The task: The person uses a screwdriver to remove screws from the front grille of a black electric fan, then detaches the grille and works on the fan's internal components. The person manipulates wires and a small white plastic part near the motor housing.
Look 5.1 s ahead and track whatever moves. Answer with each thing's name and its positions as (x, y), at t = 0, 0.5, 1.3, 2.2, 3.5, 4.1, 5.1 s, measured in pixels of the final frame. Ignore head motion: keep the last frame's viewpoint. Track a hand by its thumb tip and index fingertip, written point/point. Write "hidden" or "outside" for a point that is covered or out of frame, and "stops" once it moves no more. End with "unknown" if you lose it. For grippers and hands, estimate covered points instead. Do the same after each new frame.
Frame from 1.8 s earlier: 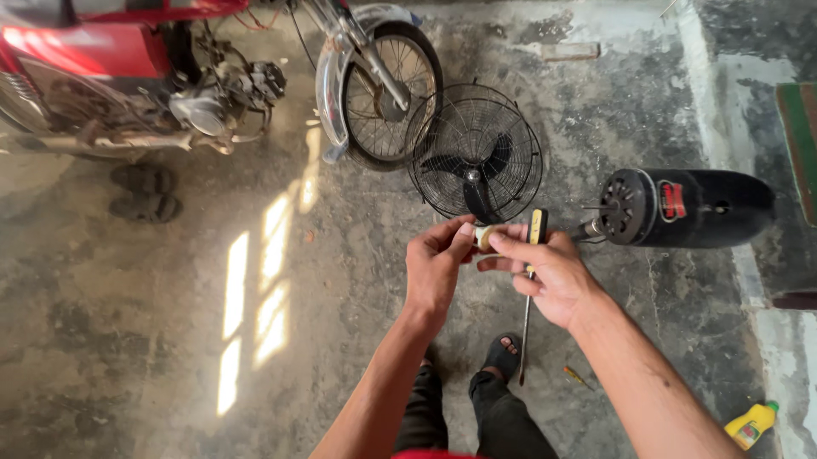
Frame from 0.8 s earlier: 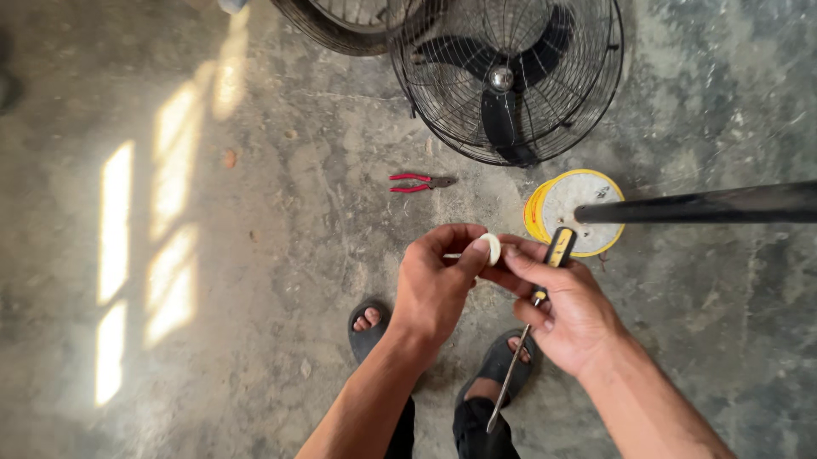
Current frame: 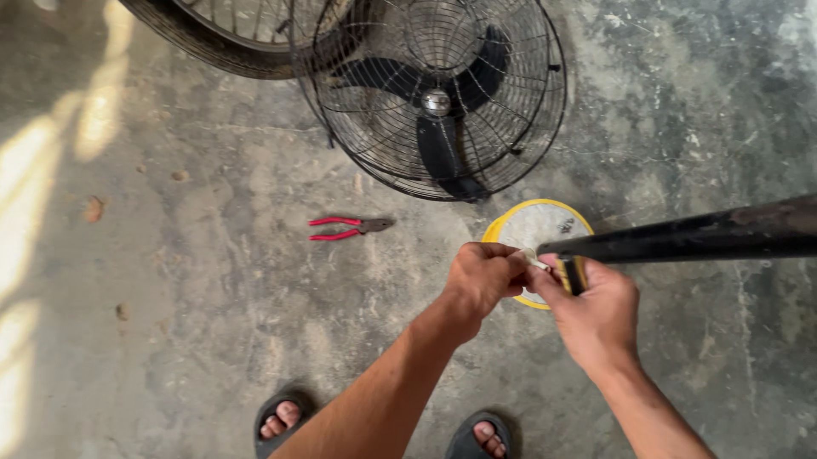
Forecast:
yellow and black screwdriver: (573, 280) (567, 272) (542, 256) (544, 249) (517, 214) (622, 345) outside
small white plastic gear: (532, 260) (525, 264) (517, 239) (527, 238) (519, 247) hidden hidden
left hand: (521, 255)/(522, 259) (512, 258)/(519, 263) (505, 232)/(514, 229) (503, 224)/(509, 225) (478, 225)/(472, 227) (544, 289)/(463, 124) unknown
right hand: (536, 272)/(539, 262) (535, 273)/(535, 263) (520, 243)/(520, 240) (527, 234)/(532, 254) (552, 175)/(538, 200) (683, 397)/(576, 344) outside

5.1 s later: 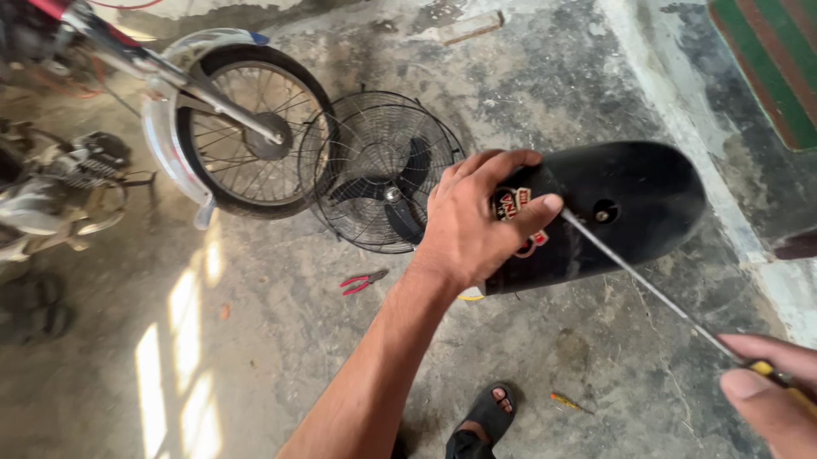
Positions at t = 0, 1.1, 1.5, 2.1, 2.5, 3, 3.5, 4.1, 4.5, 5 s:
yellow and black screwdriver: (721, 347) (692, 298) (697, 317) (706, 337) (700, 327) (694, 321) (694, 305) (688, 283) (690, 281) (691, 277)
left hand: (557, 206)/(533, 159) (568, 237)/(549, 163) (557, 240)/(539, 171) (562, 243)/(497, 180) (555, 253)/(499, 178) (557, 253)/(499, 181) (551, 240)/(499, 184) (542, 256)/(502, 186) (548, 255)/(504, 183) (549, 250)/(507, 183)
right hand: (722, 376)/(720, 342) (702, 328)/(715, 311) (700, 339)/(718, 328) (719, 362)/(738, 353) (712, 354)/(726, 341) (703, 346)/(722, 333) (694, 324)/(698, 306) (697, 292)/(703, 284) (695, 279)/(706, 274) (692, 277)/(699, 275)

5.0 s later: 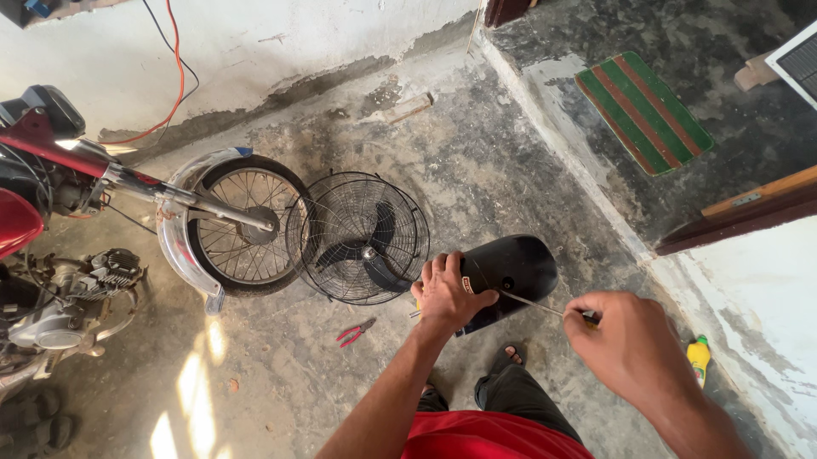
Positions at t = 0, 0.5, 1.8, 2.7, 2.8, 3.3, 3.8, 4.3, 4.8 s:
yellow and black screwdriver: (566, 315) (540, 294) (537, 275) (532, 274) (530, 269) (531, 268) (526, 269) (535, 268) (534, 261)
left hand: (494, 300)/(458, 256) (497, 298)/(495, 272) (510, 289)/(506, 281) (506, 291)/(502, 279) stops
right hand: (564, 317)/(570, 311) (547, 295)/(551, 302) (552, 269)/(565, 270) (542, 278)/(531, 254) (541, 278)/(538, 247) (550, 269)/(544, 244) (556, 267)/(547, 250) (549, 260)/(546, 242) (557, 256)/(546, 239)

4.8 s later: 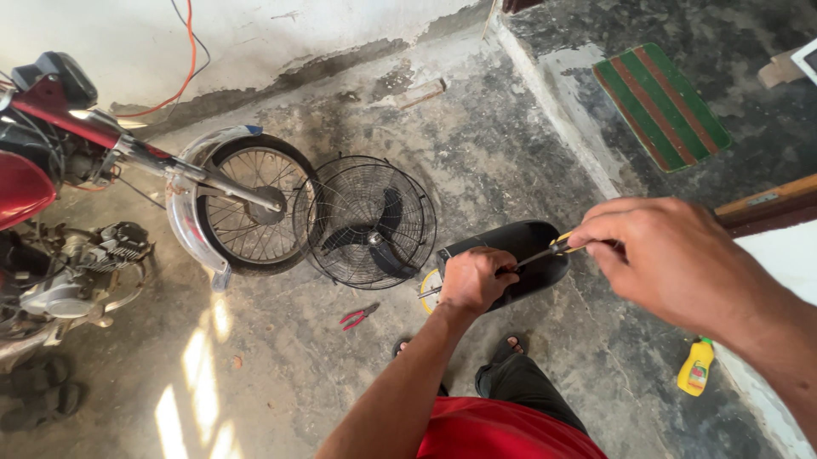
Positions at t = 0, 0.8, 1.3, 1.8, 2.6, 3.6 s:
yellow and black screwdriver: (549, 251) (548, 258) (558, 263) (556, 263) (549, 267) (553, 269)
left hand: (515, 279)/(511, 266) (512, 278)/(512, 266) (509, 278)/(509, 267) (508, 284)/(500, 246) (508, 284)/(499, 247) (504, 282)/(501, 262)
right hand: (577, 245)/(566, 228) (574, 254)/(578, 243) (585, 257)/(594, 251) (582, 258)/(588, 251) (568, 260)/(577, 250) (573, 265)/(580, 254)

